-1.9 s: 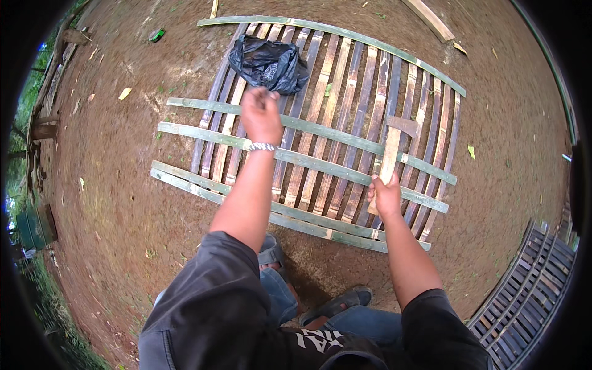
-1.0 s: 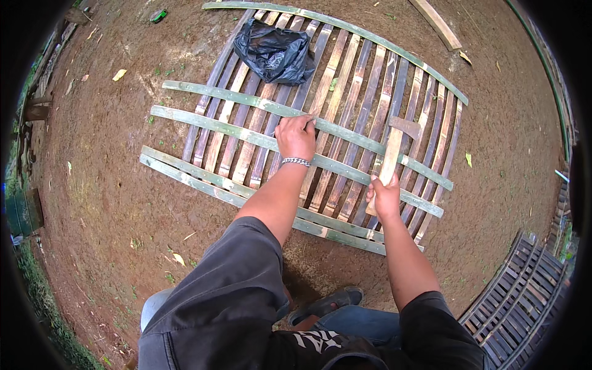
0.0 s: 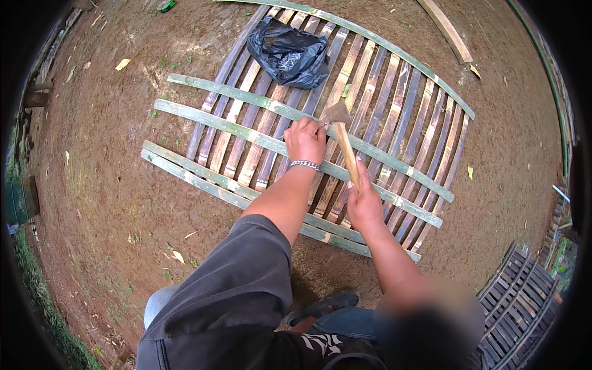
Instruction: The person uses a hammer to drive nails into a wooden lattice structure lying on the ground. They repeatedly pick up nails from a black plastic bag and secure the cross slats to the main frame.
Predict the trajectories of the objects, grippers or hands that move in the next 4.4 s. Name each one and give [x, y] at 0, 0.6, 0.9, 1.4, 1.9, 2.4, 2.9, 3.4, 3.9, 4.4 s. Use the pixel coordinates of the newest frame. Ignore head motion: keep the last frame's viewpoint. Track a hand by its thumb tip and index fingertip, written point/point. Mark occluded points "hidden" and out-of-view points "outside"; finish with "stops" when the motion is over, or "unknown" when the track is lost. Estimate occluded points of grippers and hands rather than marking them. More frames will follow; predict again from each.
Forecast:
hatchet with wooden handle: [344, 141] [350, 137] [348, 138] [343, 143] [340, 144] [344, 139] [372, 130] [355, 137] [377, 170] [368, 209]
left hand: [323, 128]/[321, 127] [324, 128]/[321, 129] [324, 128]/[321, 128] [323, 128]/[322, 128] [323, 158]/[303, 114] unknown
right hand: [351, 186]/[360, 159] [355, 180]/[363, 151] [354, 182]/[362, 153] [354, 185]/[360, 156] [352, 186]/[357, 159] [351, 185]/[360, 156] [356, 179]/[374, 152] [352, 180]/[361, 152] [366, 206]/[382, 184] [354, 245]/[370, 225]

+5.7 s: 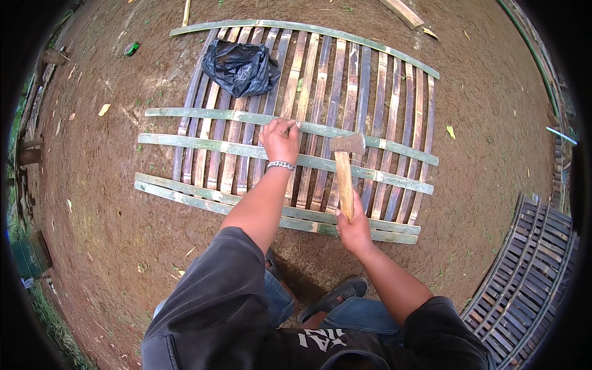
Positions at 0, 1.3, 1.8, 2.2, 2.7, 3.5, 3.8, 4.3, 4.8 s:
hatchet with wooden handle: [344, 170] [319, 139] [325, 131] [329, 129] [340, 122] [377, 129] [340, 117] [325, 135] [371, 167]
left hand: [297, 125]/[294, 124] [302, 128]/[300, 128] [301, 129]/[300, 129] [304, 138]/[289, 120] [307, 162]/[281, 117] unknown
right hand: [338, 213]/[349, 189] [334, 176]/[337, 146] [336, 176]/[339, 145] [339, 176]/[345, 144] [338, 170]/[344, 140] [339, 167]/[357, 141] [339, 166]/[350, 138] [335, 174]/[338, 144] [370, 207]/[382, 181]

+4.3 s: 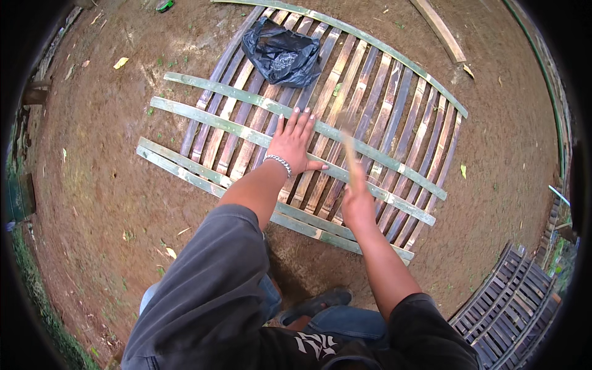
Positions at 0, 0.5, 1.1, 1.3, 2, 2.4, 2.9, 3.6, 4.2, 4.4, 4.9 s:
hatchet with wooden handle: [349, 146] [383, 188] [364, 204] [376, 199] [405, 166] [380, 167] [369, 178] [355, 159] [363, 152] [364, 155] [371, 154]
small metal nail: hidden hidden hidden hidden [361, 185] [350, 194] [341, 135] [341, 137] [343, 137] [341, 136] hidden
left hand: [325, 167]/[310, 115] [280, 62]/[276, 57] [273, 59]/[277, 55] [281, 43]/[279, 36] [360, 184]/[360, 175] [346, 200]/[346, 191] [340, 137]/[336, 134] [339, 138]/[338, 135] [340, 138]/[339, 136] [339, 139]/[338, 137] [338, 147]/[330, 129]
right hand: [349, 187]/[360, 158] [374, 225]/[391, 204] [351, 242]/[371, 220] [353, 235]/[370, 219] [365, 191]/[377, 186] [351, 201]/[363, 189] [343, 211]/[353, 203] [357, 198]/[368, 179] [360, 196]/[370, 179] [359, 197]/[369, 180] [364, 195]/[375, 178]

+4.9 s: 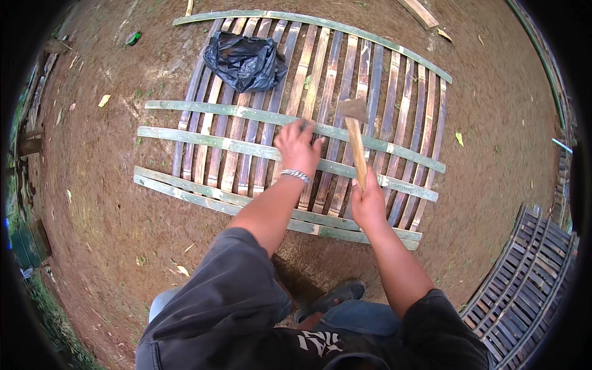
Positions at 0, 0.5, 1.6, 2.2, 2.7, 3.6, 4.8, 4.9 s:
hatchet with wooden handle: [356, 140] [376, 139] [359, 157] [382, 191] [371, 194] [383, 194] [386, 198] [384, 188]
small metal nail: hidden hidden hidden hidden hidden hidden [310, 82] [326, 114]
right hand: [356, 183]/[365, 163] [353, 181]/[365, 159] [357, 197]/[366, 179] [364, 225]/[375, 212] [355, 229]/[368, 214] [367, 226]/[375, 219] [372, 228]/[378, 220] [368, 221]/[374, 212]

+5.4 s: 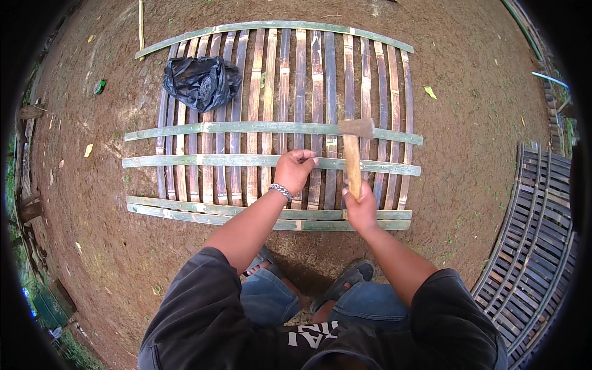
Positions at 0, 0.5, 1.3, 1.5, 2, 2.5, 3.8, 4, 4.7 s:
hatchet with wooden handle: [352, 154] [398, 143] [337, 150] [325, 146] [321, 144] [332, 141] [345, 131] [347, 134] [326, 136]
small metal nail: [315, 159] [304, 135] [302, 128] [303, 130] [304, 131] [303, 129] hidden hidden hidden
left hand: [313, 160]/[313, 155] [302, 136]/[300, 134] [300, 131]/[298, 129] [301, 131]/[298, 130] [301, 132]/[299, 131] [301, 133]/[300, 131] [298, 140]/[286, 123] [302, 131]/[296, 126] [296, 139]/[279, 116]
right hand: [345, 190]/[349, 181] [376, 174]/[381, 166] [343, 189]/[348, 173] [340, 183]/[345, 164] [340, 180]/[343, 161] [341, 179]/[344, 158] [346, 169]/[352, 150] [343, 174]/[349, 157] [338, 175]/[341, 152]

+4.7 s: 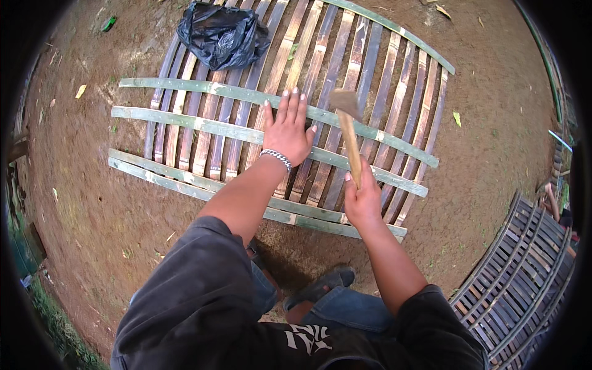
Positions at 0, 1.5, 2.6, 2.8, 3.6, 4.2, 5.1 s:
hatchet with wooden handle: [349, 132] [386, 126] [392, 131] [390, 126] [386, 125] [387, 124] [341, 139]
left hand: [314, 125]/[301, 95] [215, 31]/[212, 27] [228, 42]/[227, 40] [224, 37]/[221, 35] [318, 109]/[314, 107] [314, 110]/[310, 108] [318, 116]/[318, 115]
right hand: [350, 177]/[360, 154] [363, 149]/[371, 144] [365, 146]/[374, 143] [364, 146]/[372, 143] [361, 145]/[370, 140] [361, 145]/[370, 141] [337, 187]/[349, 165]

